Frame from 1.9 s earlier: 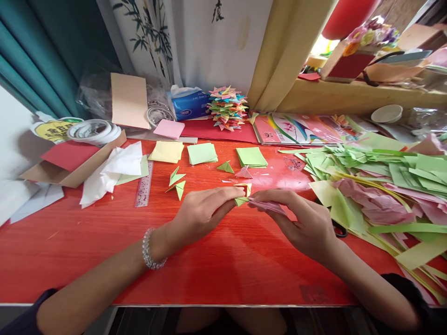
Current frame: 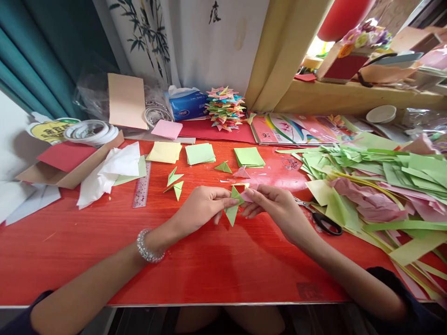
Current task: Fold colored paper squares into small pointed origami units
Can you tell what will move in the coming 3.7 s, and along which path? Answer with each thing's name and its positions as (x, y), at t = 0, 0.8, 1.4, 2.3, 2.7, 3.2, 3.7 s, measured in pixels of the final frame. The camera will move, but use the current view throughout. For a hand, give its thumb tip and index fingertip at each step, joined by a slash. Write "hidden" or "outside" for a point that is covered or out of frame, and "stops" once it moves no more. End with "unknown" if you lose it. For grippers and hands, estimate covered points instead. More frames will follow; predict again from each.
green folded origami unit: (233, 207) (229, 210) (227, 219) (232, 216) (231, 212) (227, 206) (229, 221)
pink folded origami unit: (249, 194) (246, 194) (244, 204) (241, 197) (236, 191) (230, 184) (239, 197)
yellow folded origami unit: (245, 185) (245, 185) (245, 185) (244, 201) (243, 207) (243, 207) (251, 192)
left hand: (238, 200)/(228, 215) (240, 201)/(232, 209) (242, 207)/(231, 215) (238, 210)/(237, 198) (238, 201)/(238, 199) (232, 191)/(232, 192) (240, 208)/(240, 209)
right hand: (248, 192)/(245, 202) (244, 196)/(242, 207) (182, 172)/(173, 175) unknown

